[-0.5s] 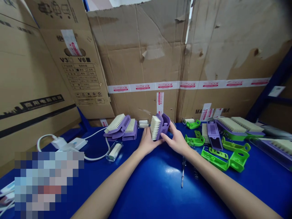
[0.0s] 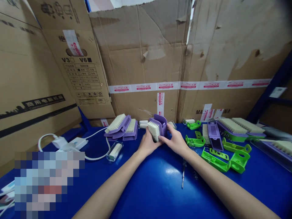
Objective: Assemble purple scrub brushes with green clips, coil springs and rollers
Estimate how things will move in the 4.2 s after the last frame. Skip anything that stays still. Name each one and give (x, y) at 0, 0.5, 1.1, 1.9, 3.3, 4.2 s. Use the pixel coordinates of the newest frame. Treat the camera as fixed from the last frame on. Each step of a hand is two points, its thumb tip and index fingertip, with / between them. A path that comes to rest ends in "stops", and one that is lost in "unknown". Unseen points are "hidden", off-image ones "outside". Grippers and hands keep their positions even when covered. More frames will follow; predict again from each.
green U-shaped clip: (195, 142) (195, 142) (192, 140) (189, 139) (187, 137) (178, 127)
left hand: (163, 141)/(152, 127) (158, 136)/(152, 125) (160, 138)/(153, 132) (160, 137)/(154, 131) (156, 139)/(154, 133) (158, 137)/(155, 126)
right hand: (160, 136)/(162, 123) (163, 138)/(163, 122) (181, 131)/(176, 130) (189, 144)/(189, 135) (188, 137)/(184, 130) (177, 124)/(176, 119)

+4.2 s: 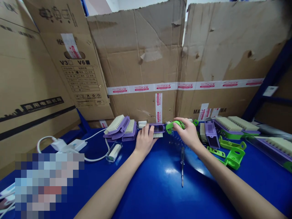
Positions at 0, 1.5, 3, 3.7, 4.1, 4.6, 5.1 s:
purple scrub brush: (157, 130) (159, 132) (158, 129) (163, 128) (150, 127) (152, 127) (149, 125)
green U-shaped clip: (175, 126) (160, 122) (161, 119) (161, 122) (152, 114) (155, 119) (140, 116)
left hand: (156, 136)/(154, 126) (159, 138)/(151, 122) (164, 131)/(155, 116) (162, 131)/(158, 117) (149, 124)/(146, 115) (159, 134)/(152, 115) (148, 120)/(136, 116)
right hand: (175, 123)/(174, 119) (167, 126)/(164, 120) (160, 125)/(163, 112) (158, 127)/(162, 114) (161, 130)/(160, 116) (164, 134)/(155, 116) (157, 136)/(159, 119)

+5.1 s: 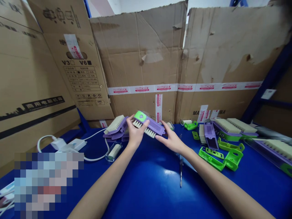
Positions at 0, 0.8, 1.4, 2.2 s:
purple scrub brush: (149, 125) (155, 134) (155, 131) (158, 129)
right hand: (157, 136)/(159, 120) (157, 139)/(158, 128) (161, 140)/(158, 129) (165, 142)/(161, 127)

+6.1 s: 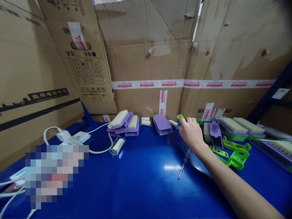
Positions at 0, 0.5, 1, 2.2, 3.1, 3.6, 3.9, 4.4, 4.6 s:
small green slotted plate: (181, 117) (174, 118) (159, 131) (165, 134) (161, 137) stops
metal coil spring: (168, 138) (168, 138) hidden hidden (177, 124) (172, 126) stops
right hand: (184, 125)/(182, 120) (178, 125)/(175, 119) (165, 138)/(158, 130) (173, 137)/(170, 138) (183, 119)/(182, 122) (184, 118)/(182, 121) (182, 119)/(181, 122) (180, 119)/(180, 122) (181, 117)/(177, 120)

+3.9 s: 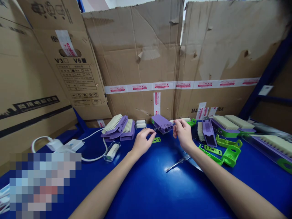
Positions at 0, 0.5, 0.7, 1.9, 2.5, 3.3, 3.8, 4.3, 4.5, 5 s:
small green slotted plate: (156, 140) (156, 140) (156, 140) hidden hidden hidden (155, 139) (157, 135) stops
metal coil spring: (164, 128) (165, 130) (165, 128) (173, 129) (176, 130) (175, 130) (174, 130) (172, 134) (170, 140) (172, 140)
left hand: (155, 134)/(156, 134) (157, 134)/(158, 134) (158, 132)/(157, 132) (163, 135)/(161, 137) (160, 135)/(160, 138) (161, 137)/(162, 134) (153, 141)/(153, 141) (159, 138)/(160, 137) (160, 135)/(160, 138) (159, 136)/(158, 132)
right hand: (174, 120)/(174, 123) (173, 121)/(173, 123) (174, 118)/(171, 122) (162, 131)/(160, 132) (159, 133)/(158, 130) (160, 135)/(159, 132) (162, 136)/(160, 133) (162, 136)/(161, 133) stops

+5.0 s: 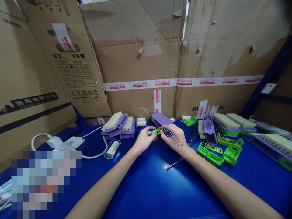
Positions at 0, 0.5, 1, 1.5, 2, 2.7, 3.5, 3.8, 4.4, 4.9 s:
metal coil spring: (172, 137) (172, 129) (173, 129) (173, 129) (172, 126) (174, 128) (173, 131) (170, 136) (168, 134) (168, 133)
left hand: (159, 134)/(158, 130) (159, 133)/(160, 133) (161, 134)/(159, 135) (155, 135)/(156, 133) (157, 132)/(154, 128) (159, 133)/(158, 130) (158, 132)/(157, 126) (156, 136)/(157, 122) (157, 135)/(159, 124) (157, 134)/(160, 127)

